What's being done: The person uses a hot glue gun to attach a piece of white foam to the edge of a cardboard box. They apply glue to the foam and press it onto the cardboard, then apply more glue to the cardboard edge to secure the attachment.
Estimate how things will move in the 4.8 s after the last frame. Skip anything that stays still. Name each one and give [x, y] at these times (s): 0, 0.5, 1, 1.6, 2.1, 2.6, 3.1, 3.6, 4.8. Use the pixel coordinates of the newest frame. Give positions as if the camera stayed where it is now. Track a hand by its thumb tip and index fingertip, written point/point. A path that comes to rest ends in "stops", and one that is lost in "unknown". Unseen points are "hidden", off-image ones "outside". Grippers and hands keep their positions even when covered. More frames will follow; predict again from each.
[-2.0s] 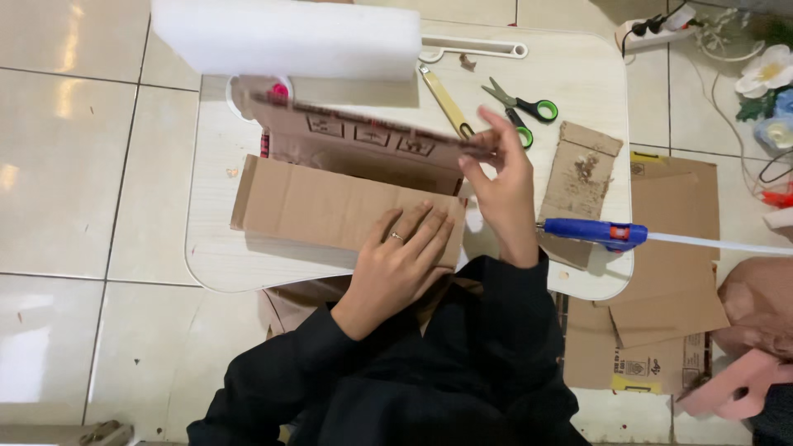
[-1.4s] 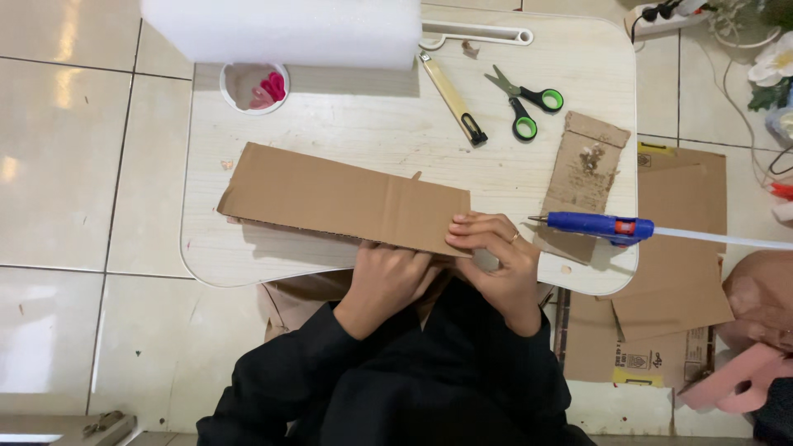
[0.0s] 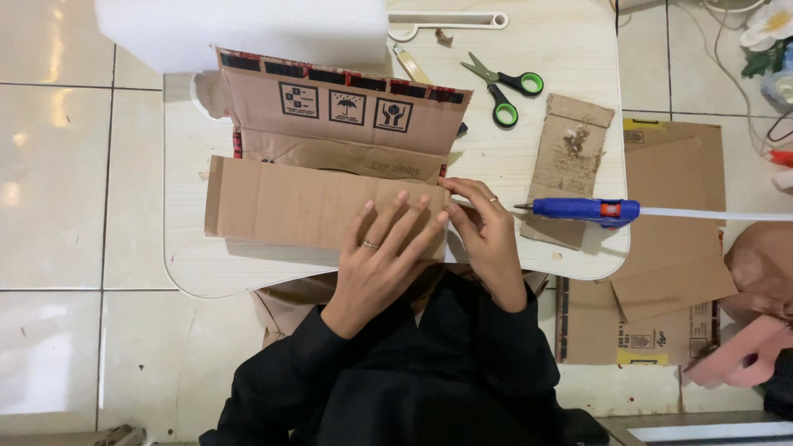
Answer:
small white foam piece: [446, 223] [437, 194] [438, 195] [440, 201] [440, 200] [444, 203] [444, 208] stops
left hand: [439, 251]/[444, 214] [431, 252]/[447, 228] [435, 253]/[452, 226] [426, 251]/[457, 241] [427, 253]/[455, 242] [428, 261]/[446, 249] [419, 259]/[446, 246] [417, 258]/[449, 251] [410, 265]/[429, 258]
right hand: [448, 201]/[439, 178] [456, 219]/[434, 183] [448, 230]/[439, 188] [441, 240]/[442, 188] [439, 239]/[441, 192] [439, 240]/[445, 190] [437, 242]/[446, 189] [440, 240]/[445, 188] [468, 230]/[474, 196]

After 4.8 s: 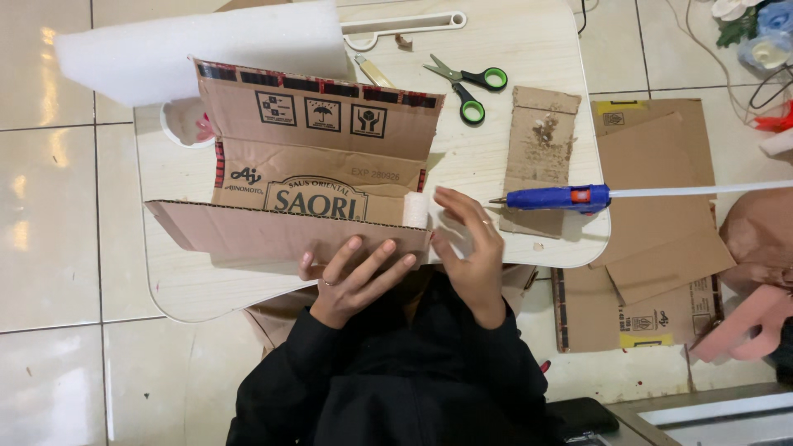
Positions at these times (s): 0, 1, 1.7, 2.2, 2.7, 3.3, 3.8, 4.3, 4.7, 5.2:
folded Saori cardboard box: [312, 177] [319, 182] [316, 178] [318, 160] [316, 159] [313, 162] [320, 167] stops
blue hot glue gun: [558, 198] [601, 212] [506, 200] [491, 183] [492, 175] [492, 193] stops
left hand: [384, 270]/[399, 262] [386, 277]/[394, 271] [387, 291]/[400, 281] [392, 291]/[381, 282] [382, 285]/[389, 265] [372, 249]/[393, 241] [380, 245]/[392, 248] [397, 263]/[396, 250] stops
right hand: [431, 231]/[436, 196] [565, 215]/[589, 216] [497, 228]/[537, 191] [486, 214]/[522, 183] [487, 199]/[520, 170] [494, 217]/[517, 187] [492, 222]/[509, 201] [496, 222]/[515, 196] [497, 214]/[512, 189] [507, 218]/[517, 188]

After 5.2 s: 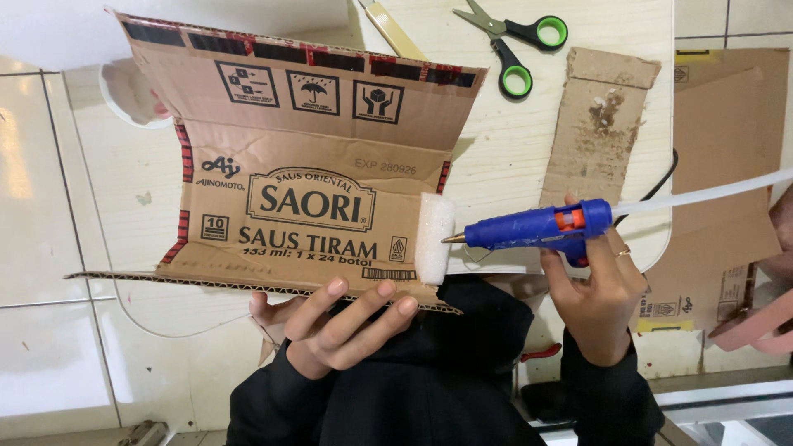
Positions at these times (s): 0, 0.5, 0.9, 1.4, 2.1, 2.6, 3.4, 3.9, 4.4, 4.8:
blue hot glue gun: [539, 225] [539, 224] [540, 223] [543, 223] [538, 232] [538, 230] [538, 227] [537, 233] [540, 228] [570, 228]
right hand: [552, 238]/[573, 206] [548, 234]/[574, 204] [550, 234]/[574, 206] [557, 236]/[572, 212] [522, 243]/[568, 210] [512, 258]/[574, 205] [570, 243]/[572, 219] [564, 249]/[572, 243] [521, 254]/[579, 209] [538, 248]/[602, 232]

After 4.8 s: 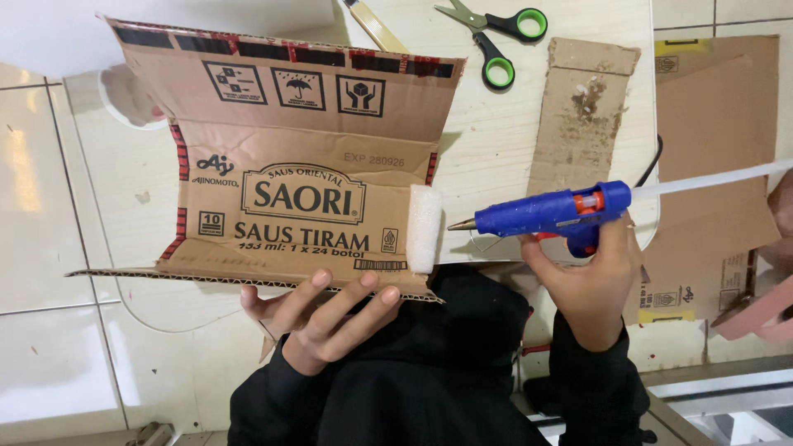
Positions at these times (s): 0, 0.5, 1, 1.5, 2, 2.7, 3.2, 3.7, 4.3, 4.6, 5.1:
blue hot glue gun: [554, 212] [523, 219] [518, 216] [514, 225] [513, 241] [507, 247] [498, 242] [503, 245] [511, 251] [515, 248] [516, 241]
left hand: [400, 293]/[395, 288] [393, 297]/[395, 291] [387, 295]/[393, 292] [378, 293]/[393, 291] [375, 300]/[388, 293] [371, 303]/[389, 297] [381, 304]/[390, 296] [378, 302]/[387, 298] stops
right hand: [524, 233]/[585, 213] [539, 234]/[552, 189] [538, 229]/[547, 196] [546, 230]/[545, 206] [549, 249]/[542, 213] [516, 244]/[536, 218] [525, 245]/[533, 215] [524, 245]/[533, 220] [519, 251]/[540, 218] [524, 250]/[543, 218] [544, 242]/[542, 218]

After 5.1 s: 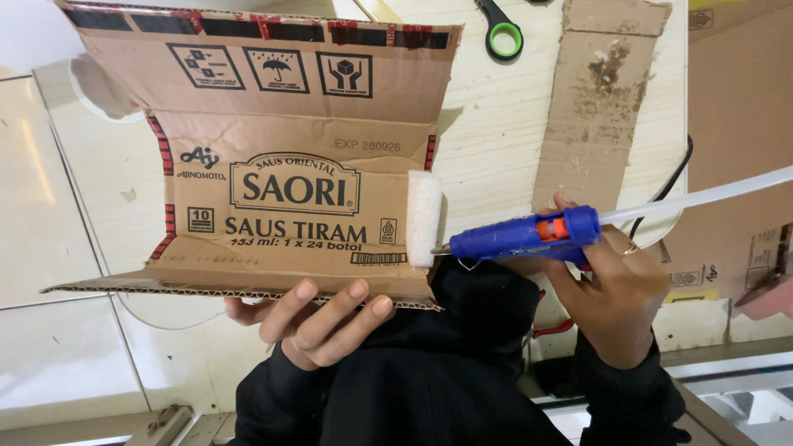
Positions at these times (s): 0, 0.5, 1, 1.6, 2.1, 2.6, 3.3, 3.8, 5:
folded Saori cardboard box: [294, 164] [295, 163] [291, 166] [281, 169] stops
blue hot glue gun: [525, 235] [534, 232] [561, 204] [536, 162] [539, 166] [543, 173] [519, 165] [523, 173] [622, 174]
left hand: [368, 310]/[383, 303] [381, 307]/[385, 302] [374, 311]/[387, 304] [371, 310]/[385, 302] [374, 299]/[390, 301] [377, 302]/[390, 299] [394, 306]/[391, 301] [389, 303]/[392, 300] [400, 287]/[389, 277]
right hand: [556, 235]/[554, 210] [565, 228]/[569, 196] [541, 215]/[588, 179] [538, 191]/[578, 183] [557, 184]/[583, 203] [563, 193]/[585, 190] [543, 171]/[563, 131] [564, 184]/[569, 140] [607, 183]/[659, 157]

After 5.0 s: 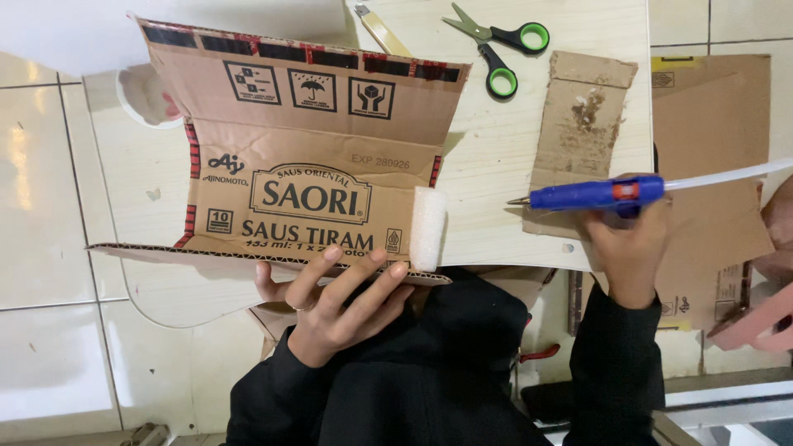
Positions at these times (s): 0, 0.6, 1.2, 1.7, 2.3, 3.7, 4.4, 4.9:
small white foam piece: [428, 229] [428, 229] [431, 203] hidden hidden hidden hidden hidden
blue hot glue gun: [597, 196] [605, 211] [600, 217] stops
left hand: [407, 282]/[399, 270] [413, 280]/[401, 256] [419, 258]/[407, 207] [425, 290]/[434, 189] [421, 282]/[427, 179] [422, 237]/[426, 186] [428, 227]/[421, 201] [426, 220]/[417, 202]
right hand: [585, 207]/[628, 186] [612, 234]/[652, 195] [403, 291]/[458, 189] [403, 286]/[441, 191] [408, 279]/[439, 192] [406, 278]/[436, 190] [407, 292]/[429, 191] [416, 248]/[423, 193]

